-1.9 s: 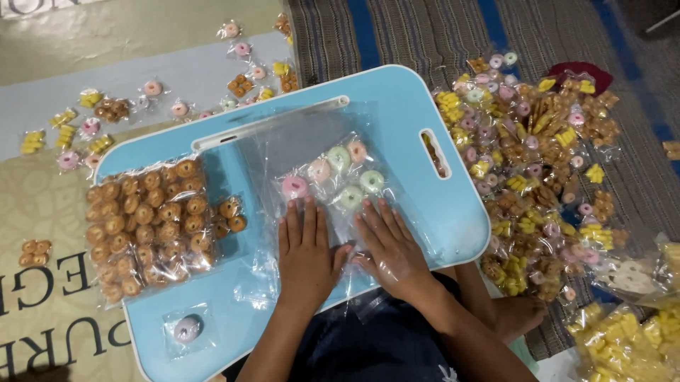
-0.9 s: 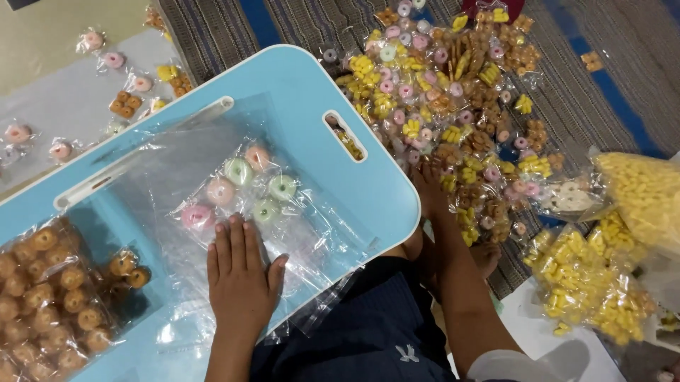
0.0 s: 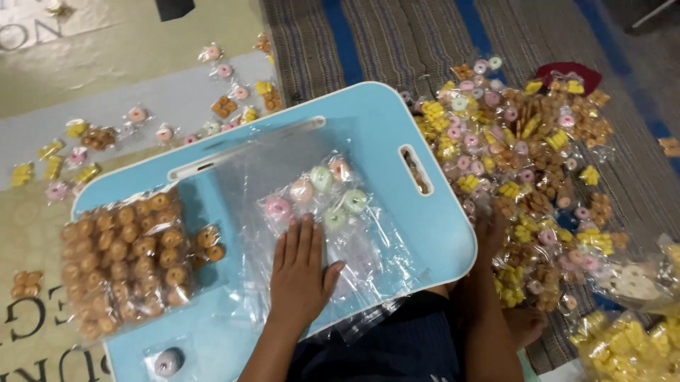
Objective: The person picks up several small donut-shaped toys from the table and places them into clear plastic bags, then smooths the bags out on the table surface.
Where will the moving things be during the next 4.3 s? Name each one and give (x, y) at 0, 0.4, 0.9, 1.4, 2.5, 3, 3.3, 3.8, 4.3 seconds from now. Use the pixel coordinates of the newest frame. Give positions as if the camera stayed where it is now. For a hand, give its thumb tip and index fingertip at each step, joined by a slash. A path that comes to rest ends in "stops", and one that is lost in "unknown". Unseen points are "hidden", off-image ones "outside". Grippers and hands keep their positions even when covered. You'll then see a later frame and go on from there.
wrapped lavender donut toy: hidden (544, 198) (427, 231) (385, 244) (349, 267) (343, 272) (348, 273) (439, 245) (426, 281)
clear plastic bag of pastel donuts: (335, 233) (329, 236) (326, 232) (325, 231) (321, 224) (321, 224) (321, 224) (324, 224) (329, 219)
left hand: (343, 263)/(315, 226) (347, 277)/(337, 245) (358, 309)/(353, 296) (359, 301)/(346, 302) (339, 281)/(336, 290) (323, 269)/(328, 287) (326, 268)/(332, 287) (363, 308)/(346, 292) (355, 293)/(348, 295)
right hand: (488, 209)/(484, 211) (536, 203)/(553, 201) (432, 240)/(438, 210) (401, 238)/(396, 228) (350, 277)/(352, 274) (345, 284)/(347, 283) (344, 302)/(342, 277) (432, 258)/(433, 244) (434, 301)/(429, 258)

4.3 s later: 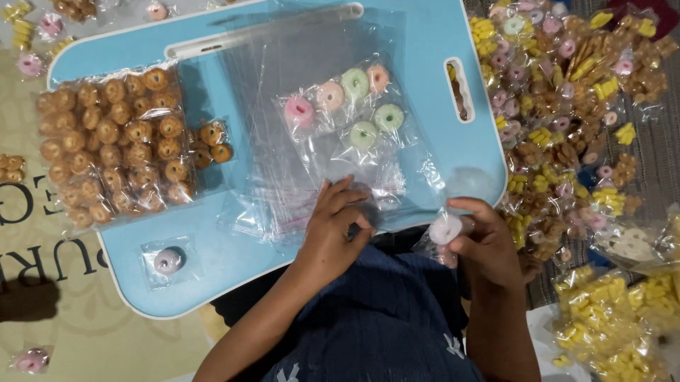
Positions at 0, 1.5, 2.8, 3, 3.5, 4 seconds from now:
wrapped lavender donut toy: (445, 228) (334, 176) (325, 144) (329, 144) (334, 140) (334, 139)
clear plastic bag of pastel donuts: (359, 146) (335, 154) (343, 156) stops
left hand: (373, 228)/(366, 228) (375, 227)/(372, 227) (345, 204)/(319, 161) (342, 204)/(314, 157) (343, 200)/(320, 155) (345, 194)/(320, 150)
right hand: (450, 248)/(453, 206) (345, 217)/(339, 184) (333, 201)/(328, 167) (333, 204)/(327, 163) (330, 206)/(329, 154) (336, 206)/(339, 157)

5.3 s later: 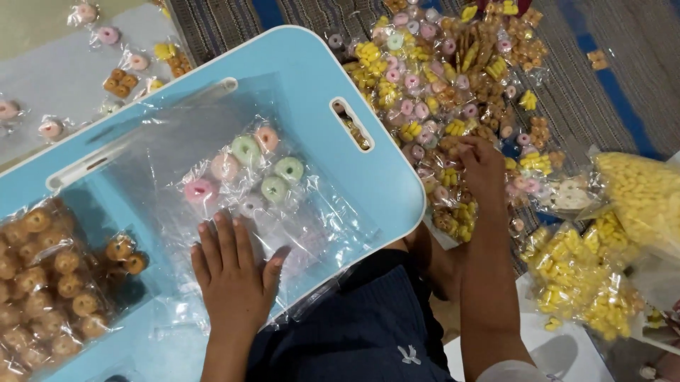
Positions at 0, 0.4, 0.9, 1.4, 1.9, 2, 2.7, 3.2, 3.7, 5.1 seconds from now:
wrapped green donut toy: hidden hidden hidden (412, 157) (321, 210) (309, 233) (294, 252) (286, 233) (360, 185) (271, 220)
clear plastic bag of pastel donuts: (271, 212) (271, 212) (271, 212) (271, 212) (271, 212) (271, 212) (271, 212) (271, 212) (260, 203) (256, 207)
left hand: (282, 255)/(234, 221) (290, 263)/(244, 226) (315, 285)/(299, 243) (298, 273)/(295, 255) (302, 275)/(283, 245) (297, 272)/(275, 238) (270, 252)/(274, 242) (295, 254)/(284, 238) (305, 282)/(291, 269) (291, 269)/(295, 274)
right hand: (460, 152)/(455, 142) (429, 165)/(434, 169) (446, 158)/(453, 162) (414, 169)/(432, 145) (333, 223)/(337, 192) (323, 240)/(322, 210) (305, 235)/(293, 214) (305, 240)/(305, 215) (367, 202)/(387, 158) (299, 236)/(273, 230)

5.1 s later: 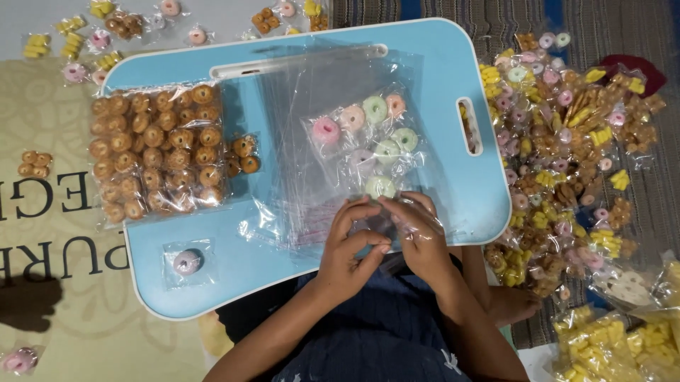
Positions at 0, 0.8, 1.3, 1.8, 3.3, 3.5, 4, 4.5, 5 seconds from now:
wrapped green donut toy: (379, 188) (348, 168) (354, 167) (347, 169) (345, 165) stops
left hand: (387, 235)/(388, 241) (391, 248)/(389, 247) (391, 248)/(389, 249) (389, 246)/(382, 205) (378, 234)/(353, 177) (379, 235)/(355, 178) (376, 234)/(353, 179) (379, 236)/(358, 184) (384, 225)/(363, 188)
right hand: (397, 211)/(379, 197) (356, 208)/(347, 177) (368, 220)/(363, 169) (353, 229)/(363, 175) (347, 229)/(358, 183) (348, 220)/(356, 185) (371, 228)/(370, 184) (377, 225)/(380, 181) (370, 224)/(388, 173)

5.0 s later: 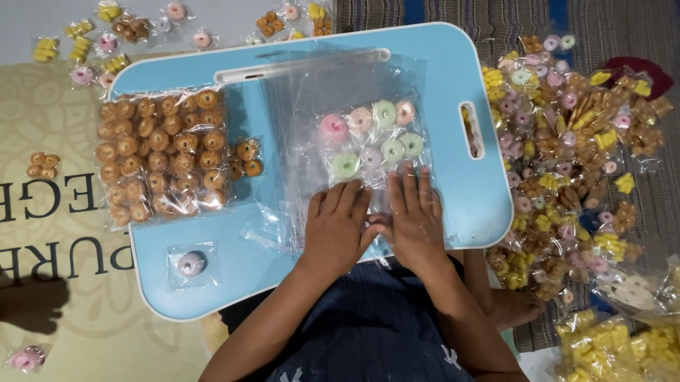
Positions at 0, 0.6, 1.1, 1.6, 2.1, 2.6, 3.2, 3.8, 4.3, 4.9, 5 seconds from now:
wrapped green donut toy: hidden hidden hidden hidden hidden (539, 227) (539, 216) (538, 204) (524, 218) (422, 230) (431, 217)
clear plastic bag of pastel donuts: (380, 177) (388, 174) (385, 181) (378, 187) (371, 184) (381, 180) (391, 166) stops
left hand: (388, 226)/(368, 189) (421, 224)/(433, 196) (412, 206)/(425, 176) (397, 166)/(415, 149) (391, 169)/(409, 149) (416, 222)/(431, 188) (400, 252)/(407, 223) (401, 240)/(409, 231) (438, 255)/(437, 230) (416, 256)/(408, 237) (407, 248)/(403, 223)
right hand: (374, 226)/(392, 175) (427, 275)/(426, 255) (453, 279)/(448, 264) (561, 243)/(550, 239) (489, 227)/(502, 210) (550, 212)/(561, 205) (519, 213)/(532, 202) (537, 209)/(548, 206) (502, 224)/(535, 189) (428, 241)/(434, 204) (443, 228)/(454, 197)

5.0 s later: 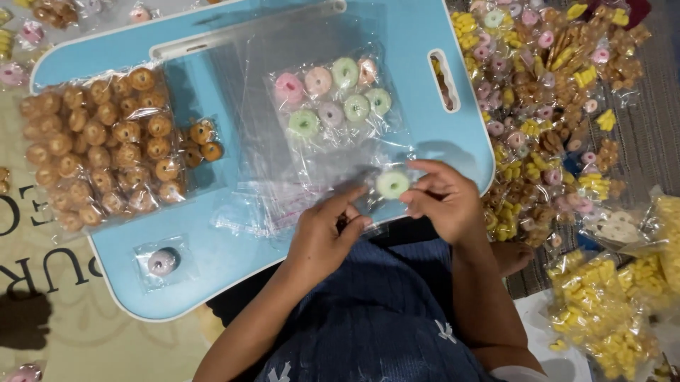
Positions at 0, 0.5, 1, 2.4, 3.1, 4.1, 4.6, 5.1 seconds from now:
wrapped green donut toy: (392, 184) (401, 241) (385, 158) (393, 145) (393, 157) (395, 133) hidden hidden
clear plastic bag of pastel donuts: (342, 133) (342, 135) (340, 138) (350, 137) (350, 142) (353, 152) (353, 147) (350, 157)
left hand: (368, 218)/(362, 192) (353, 205)/(357, 194) (368, 213)/(375, 196) (387, 213)/(384, 217) (400, 145)/(392, 112) (389, 159)/(397, 112) (402, 191)/(415, 142) (395, 210)/(408, 154)
right hand: (407, 194)/(416, 161) (423, 245)/(408, 236) (371, 234)/(366, 212) (386, 209)/(385, 176) (370, 221)/(390, 183) (358, 206)/(386, 157) (359, 206)/(376, 163) (446, 252)/(429, 229)

